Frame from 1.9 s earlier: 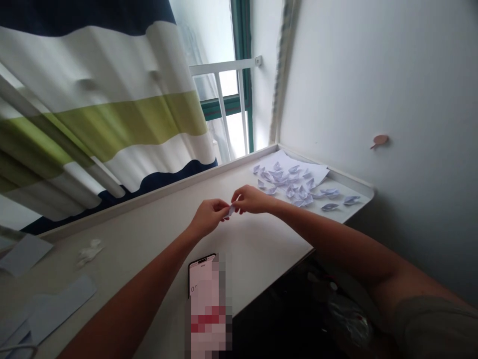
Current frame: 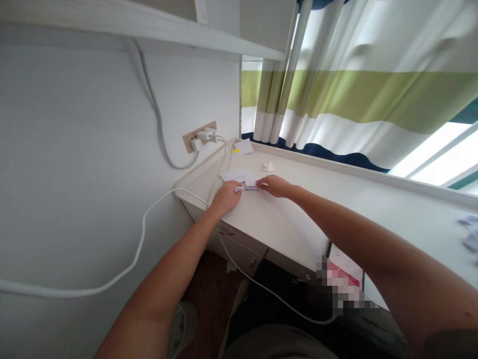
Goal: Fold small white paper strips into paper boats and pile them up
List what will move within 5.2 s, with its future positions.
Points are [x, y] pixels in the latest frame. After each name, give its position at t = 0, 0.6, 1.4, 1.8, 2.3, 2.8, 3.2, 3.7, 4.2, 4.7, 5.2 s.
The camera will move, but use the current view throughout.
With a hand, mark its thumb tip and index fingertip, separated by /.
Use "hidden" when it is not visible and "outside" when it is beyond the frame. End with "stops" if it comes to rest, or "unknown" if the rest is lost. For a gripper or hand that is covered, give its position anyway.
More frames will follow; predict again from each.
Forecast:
small white paper strip: [250, 185] [322, 180] [372, 216] [382, 210] [380, 213] [379, 214] [384, 216] [381, 214] [375, 209] [380, 211] [383, 210]
left hand: [239, 191]/[244, 186] [326, 179]/[319, 183] [375, 213]/[368, 209] [391, 215]/[374, 210] [390, 212]/[370, 211] [386, 212]/[367, 209] [392, 213]/[372, 210] [388, 210]/[369, 209] [383, 204]/[364, 204] [389, 211]/[369, 212] [392, 210]/[368, 210]
right hand: [259, 187]/[256, 188] [332, 176]/[327, 183] [385, 211]/[388, 215] [400, 209]/[387, 212] [387, 208]/[381, 221] [392, 208]/[381, 218] [403, 207]/[382, 215] [402, 208]/[378, 216] [386, 214]/[372, 222] [390, 211]/[377, 219] [399, 211]/[381, 215]

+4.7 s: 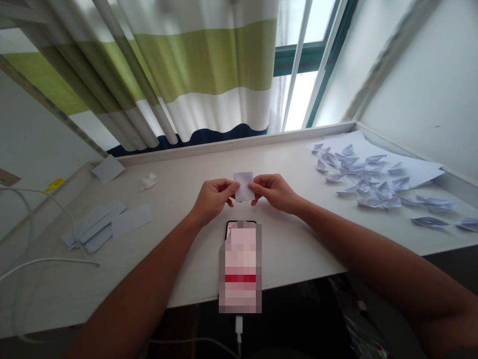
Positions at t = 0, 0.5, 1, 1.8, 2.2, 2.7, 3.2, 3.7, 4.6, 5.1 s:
small white paper strip: [243, 186] [242, 185] [246, 189] [242, 193] [244, 187] [246, 187] [242, 183] [242, 189] [247, 191] [249, 198]
left hand: [246, 185]/[241, 191] [246, 183]/[237, 190] [242, 188]/[243, 184] [245, 188]/[238, 181] [249, 188]/[244, 194] [247, 186]/[246, 194] [246, 181]/[242, 193] [242, 179]/[238, 185] [248, 188]/[244, 186] [253, 196]/[245, 196]
right hand: [246, 185]/[250, 193] [248, 182]/[247, 190] [251, 184]/[248, 182] [242, 199]/[248, 200] [244, 189]/[250, 193] [247, 182]/[251, 193] [242, 189]/[251, 202] [241, 203]/[238, 188] [246, 184]/[251, 187] [243, 192]/[249, 188]

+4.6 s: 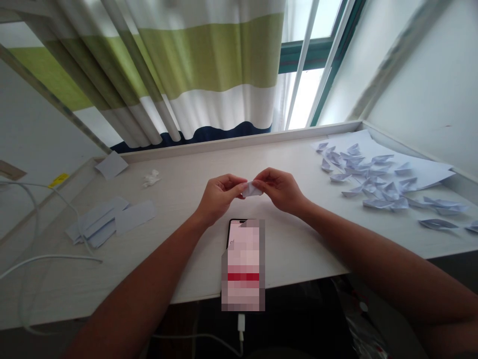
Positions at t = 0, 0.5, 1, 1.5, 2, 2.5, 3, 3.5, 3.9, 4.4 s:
small white paper strip: [251, 189] [253, 197] [250, 190] [254, 192] [255, 192] [253, 182] [252, 187] [255, 185] [251, 180] [253, 179]
left hand: [252, 186]/[248, 184] [257, 194]/[248, 194] [253, 188]/[243, 188] [261, 192]/[250, 188] [260, 192]/[251, 188] [254, 185]/[242, 180] [254, 185]/[249, 183] [255, 183]/[251, 186] [252, 188]/[248, 183] [259, 190]/[249, 189]
right hand: [249, 182]/[254, 185] [247, 190]/[252, 186] [249, 185]/[250, 188] [250, 186]/[251, 188] [252, 185]/[252, 189] [248, 187]/[252, 187] [247, 191]/[255, 198] [249, 185]/[254, 189] [248, 190]/[248, 190] [248, 185]/[254, 185]

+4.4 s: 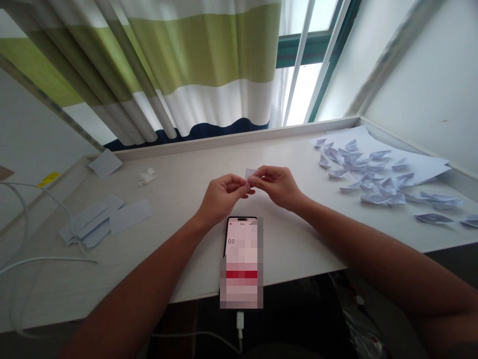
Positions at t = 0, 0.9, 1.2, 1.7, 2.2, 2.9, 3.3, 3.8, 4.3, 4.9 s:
small white paper strip: [251, 177] [248, 179] [248, 179] [248, 173] [249, 185] [247, 184] [248, 186] [241, 190] [243, 185] [242, 181]
left hand: [257, 188]/[247, 187] [258, 189]/[249, 192] [257, 188]/[255, 192] [249, 178]/[246, 182] [249, 183]/[249, 178] [251, 186]/[250, 178] [251, 185]/[244, 183] [247, 183]/[240, 181] [248, 185]/[243, 179] [249, 190]/[249, 178]
right hand: [245, 183]/[252, 183] [248, 182]/[250, 186] [249, 183]/[255, 188] [250, 176]/[253, 183] [248, 183]/[243, 184] [247, 187]/[245, 184] [246, 185]/[250, 185] [243, 196]/[246, 186] [246, 192]/[244, 185] [249, 185]/[248, 181]

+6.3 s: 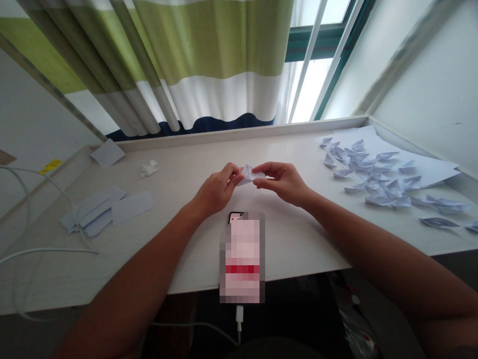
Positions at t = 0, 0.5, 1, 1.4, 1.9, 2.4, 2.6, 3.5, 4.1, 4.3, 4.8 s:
left hand: [243, 176]/[238, 179] [251, 184]/[246, 176] [253, 177]/[245, 171] [257, 181]/[252, 175] [253, 175]/[251, 177] [252, 180]/[250, 171] [251, 176]/[248, 173] [254, 175]/[243, 163] [256, 178]/[253, 181] [255, 177]/[253, 181] [254, 178]/[247, 183]
right hand: [251, 184]/[250, 174] [252, 180]/[253, 178] [252, 180]/[255, 179] [251, 180]/[254, 172] [253, 174]/[255, 177] [257, 173]/[254, 173] [255, 179]/[254, 175] [254, 175]/[258, 165] [252, 176]/[253, 179] [252, 178]/[254, 181] [252, 177]/[253, 184]

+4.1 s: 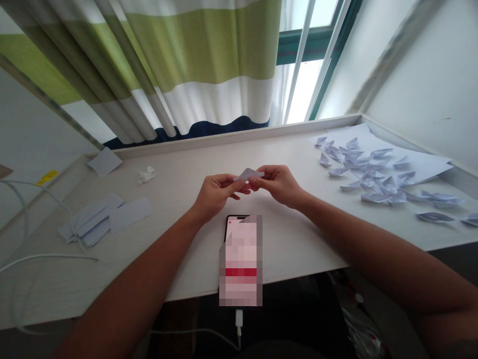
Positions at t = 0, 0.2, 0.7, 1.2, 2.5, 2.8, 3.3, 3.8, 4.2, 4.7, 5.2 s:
small white paper strip: [249, 176] [251, 177] [248, 178] [242, 177] [241, 179] [241, 181] [241, 181] [241, 184] [244, 185] [243, 168] [244, 166]
left hand: [250, 181]/[248, 183] [250, 180]/[249, 184] [249, 181]/[243, 186] [249, 178]/[242, 179] [250, 178]/[244, 181] [251, 180]/[246, 180] [251, 182]/[246, 186] [248, 186]/[247, 189] [249, 183]/[246, 184] [238, 171]/[227, 174] [239, 171]/[232, 167]
right hand: [247, 179]/[249, 181] [246, 181]/[250, 184] [247, 180]/[249, 187] [246, 176]/[252, 171] [245, 180]/[249, 182] [242, 180]/[247, 182] [248, 174]/[247, 184] [247, 183]/[247, 187] [245, 186]/[248, 188] [249, 171]/[252, 180] [249, 171]/[252, 180]

